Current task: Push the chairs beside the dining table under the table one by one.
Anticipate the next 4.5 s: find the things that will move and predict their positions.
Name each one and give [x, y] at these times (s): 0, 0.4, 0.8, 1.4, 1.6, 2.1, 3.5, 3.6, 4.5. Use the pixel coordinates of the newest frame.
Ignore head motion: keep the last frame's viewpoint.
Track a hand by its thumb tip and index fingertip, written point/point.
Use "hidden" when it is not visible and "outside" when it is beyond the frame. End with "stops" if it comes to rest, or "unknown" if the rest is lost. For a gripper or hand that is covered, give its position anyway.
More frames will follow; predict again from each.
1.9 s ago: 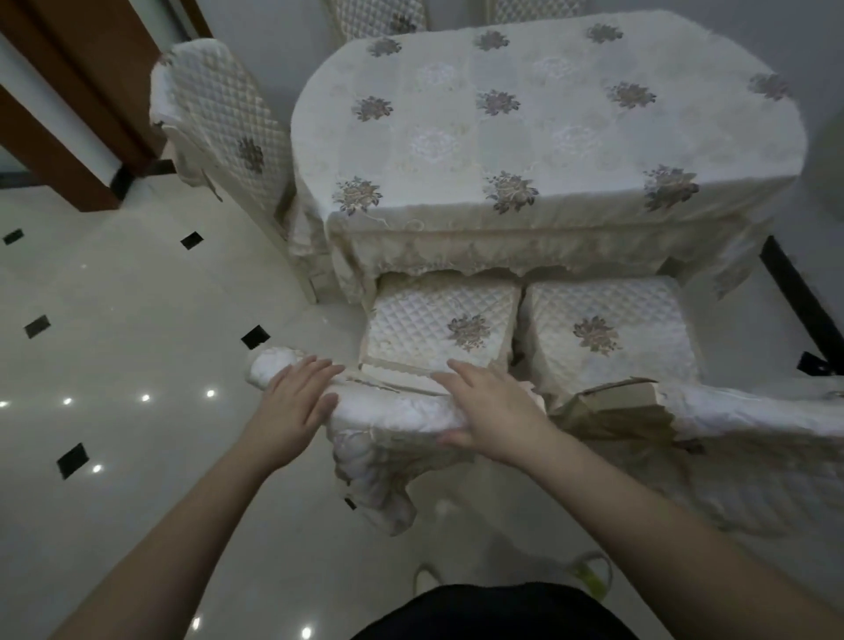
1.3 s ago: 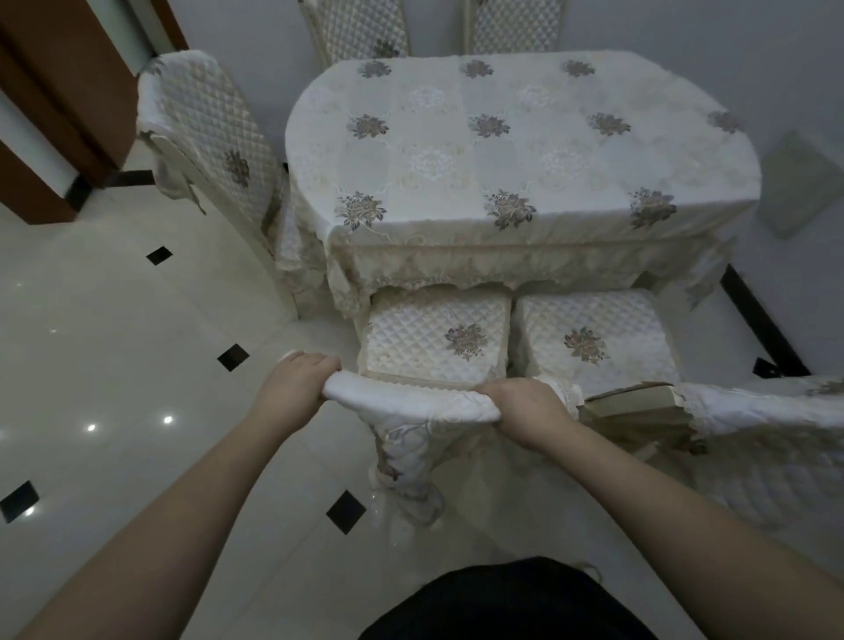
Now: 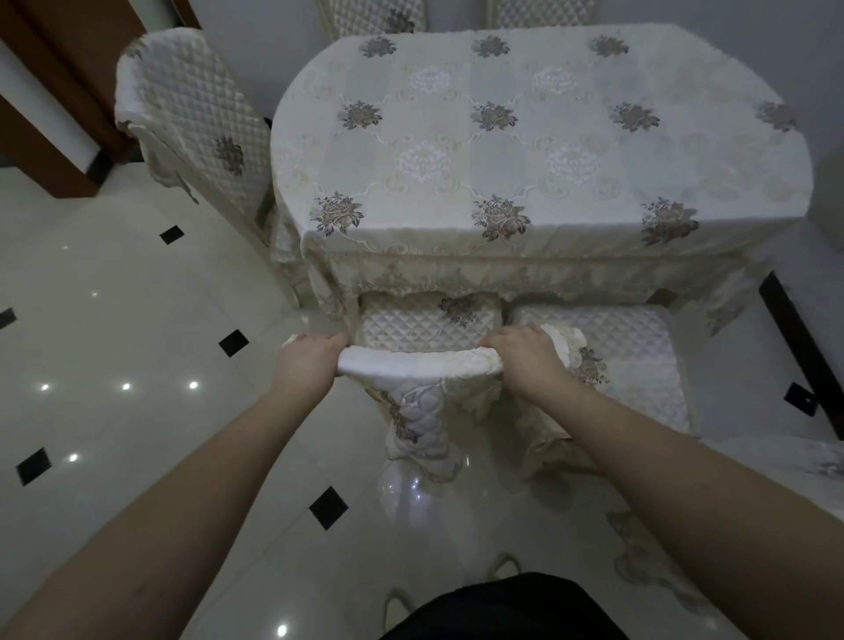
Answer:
dining chair with quilted cream cover: [673, 442] [673, 442] [673, 442] [673, 442] [673, 442] [673, 442] [645, 403] [638, 398] [624, 375]
left hand: [331, 367]/[338, 357] [327, 361]/[334, 354] [325, 367]/[329, 340] [435, 422]/[426, 369] [506, 456]/[505, 394] [755, 557]/[784, 472] [706, 405]/[694, 389] [699, 399]/[683, 380] [660, 356]/[656, 347]
right hand: [492, 362]/[475, 344] [494, 359]/[480, 345] [496, 360]/[480, 342] [632, 470]/[654, 409] [708, 506]/[738, 447] outside outside outside [829, 356]/[797, 338]

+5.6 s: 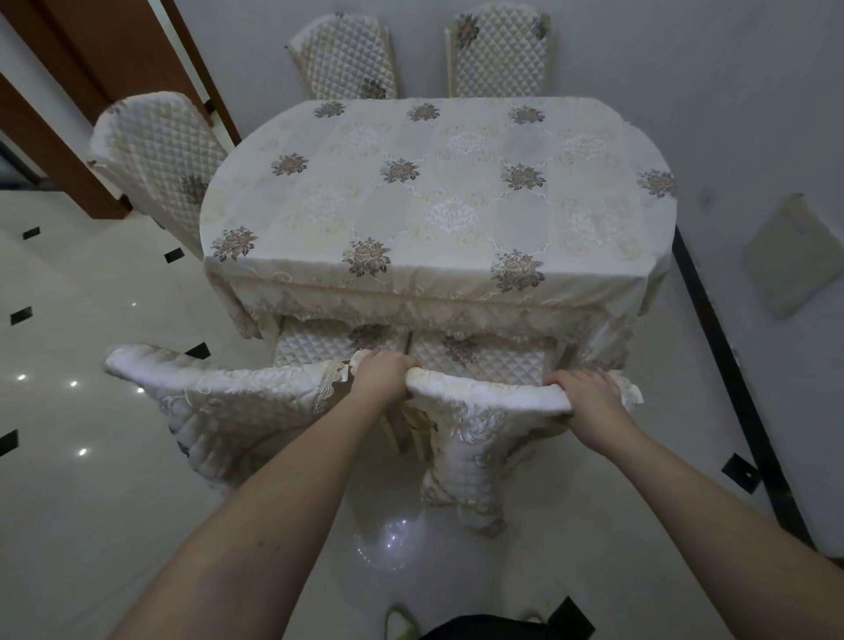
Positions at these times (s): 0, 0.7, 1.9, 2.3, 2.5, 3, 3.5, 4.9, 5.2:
dining chair with quilted cream cover: [477, 406] [478, 410] [479, 410] [478, 410] [480, 407] [482, 410] [447, 380] stops
left hand: [412, 386]/[419, 376] [413, 394]/[419, 381] [412, 398]/[406, 372] [396, 390]/[399, 375] [399, 380]/[403, 372] [414, 404]/[416, 375] [572, 427]/[574, 399] outside/[839, 255] outside
right hand: [561, 414]/[544, 387] [556, 417]/[543, 391] [568, 419]/[558, 381] [572, 413]/[560, 383] [572, 407]/[561, 383] [567, 435]/[583, 381] [665, 468]/[686, 431] outside outside

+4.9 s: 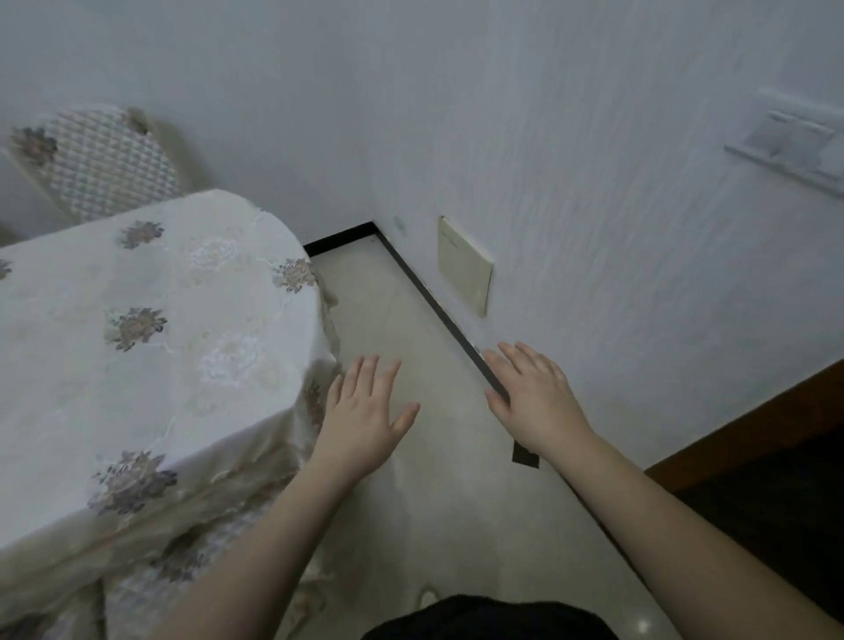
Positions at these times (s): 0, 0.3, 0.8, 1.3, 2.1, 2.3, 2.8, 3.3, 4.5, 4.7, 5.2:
dining chair with quilted cream cover: [105, 169] [105, 169] [105, 169] [105, 169] [105, 169] [105, 169] [105, 169] [105, 169] [105, 169] [120, 168] [124, 175]
left hand: [415, 402]/[393, 362] [417, 321]/[397, 293] [429, 228]/[412, 219] [326, 170]/[309, 172] [269, 109]/[249, 110] [252, 107]/[232, 111] [198, 109]/[178, 107] [165, 102]/[148, 109] [74, 108]/[49, 108] [75, 108]/[46, 105] [78, 107]/[56, 118]
right hand: [488, 392]/[491, 356] [483, 319]/[482, 289] [467, 217]/[465, 205] [378, 166]/[374, 150] [307, 108]/[300, 97] [288, 99]/[280, 89] [229, 86]/[217, 75] [192, 82]/[175, 66] [114, 108]/[102, 100] [114, 114]/[108, 109] [120, 122]/[124, 121]

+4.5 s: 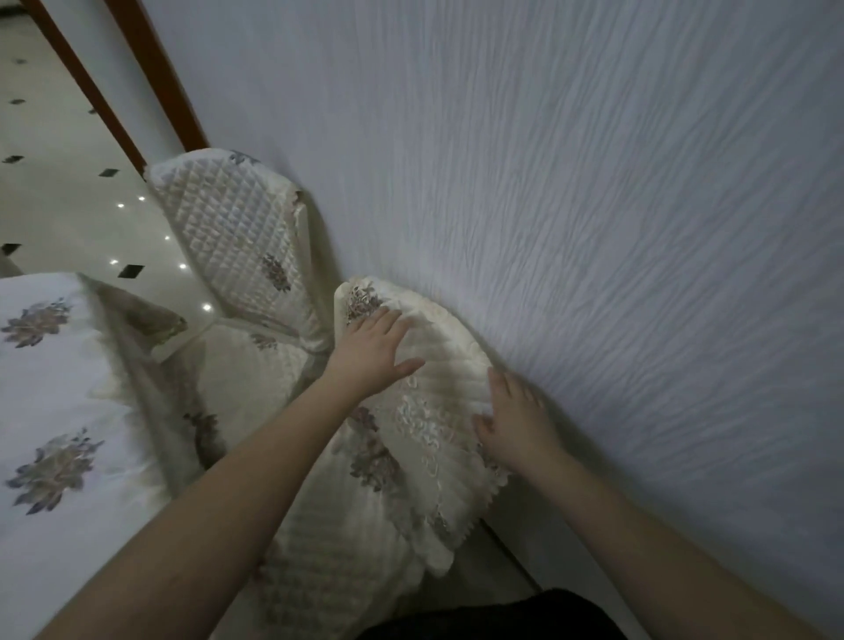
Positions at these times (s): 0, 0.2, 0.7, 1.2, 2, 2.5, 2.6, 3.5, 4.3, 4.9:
dining chair with quilted cream cover: [402, 442] [408, 428] [402, 437] [369, 441] [325, 463] [322, 467] [321, 471] [301, 473] [305, 450] [300, 469]
left hand: [422, 357]/[409, 314] [441, 339]/[428, 294] [443, 346]/[425, 311] [402, 356]/[385, 323] [341, 391]/[324, 355] [341, 399]/[327, 359] [338, 403]/[326, 362] [318, 401]/[307, 358] [387, 430]/[316, 406] [387, 505]/[324, 461]
right hand: [473, 412]/[493, 366] [471, 405]/[490, 373] [463, 419]/[477, 417] [423, 428]/[436, 425] [365, 466]/[378, 458] [365, 476]/[378, 470] [362, 482]/[375, 474] [340, 485]/[356, 474] [277, 363]/[291, 336] [270, 397]/[260, 351]

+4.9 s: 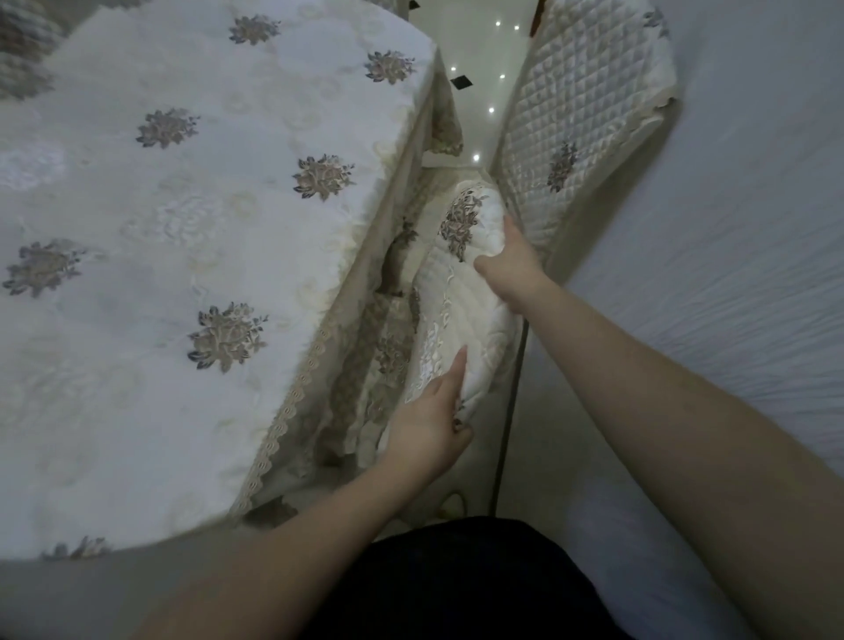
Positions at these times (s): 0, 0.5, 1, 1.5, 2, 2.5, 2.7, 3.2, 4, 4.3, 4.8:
dining chair with quilted cream cover: [438, 330] [432, 332] [429, 342] [423, 357] [419, 365] [418, 373] [414, 380] [345, 452] hidden hidden hidden
left hand: [466, 424]/[461, 344] [463, 431]/[459, 349] [456, 436]/[457, 356] [437, 455]/[441, 376] [431, 475]/[439, 393] [445, 481]/[444, 394] [441, 475]/[421, 400] [84, 557]/[59, 503] outside outside outside
right hand: [472, 258]/[499, 216] [475, 260]/[503, 222] [473, 262]/[498, 223] [469, 278]/[495, 238] [462, 291]/[491, 250] [470, 294]/[495, 253] [466, 298]/[499, 257] [172, 418]/[186, 347] outside outside outside

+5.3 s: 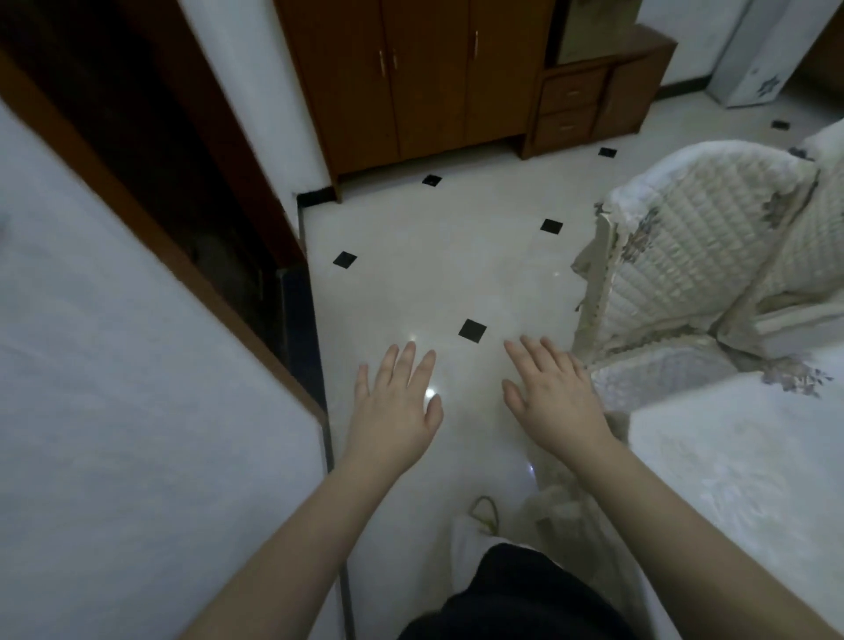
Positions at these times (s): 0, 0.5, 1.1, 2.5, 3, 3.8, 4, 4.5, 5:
left hand: [434, 393]/[427, 348] [441, 211]/[440, 190] [484, 89]/[494, 81] outside/[780, 0] outside outside outside outside outside
right hand: [508, 384]/[513, 354] [502, 212]/[507, 186] [530, 118]/[546, 123] [793, 19]/[813, 26] outside outside outside outside outside

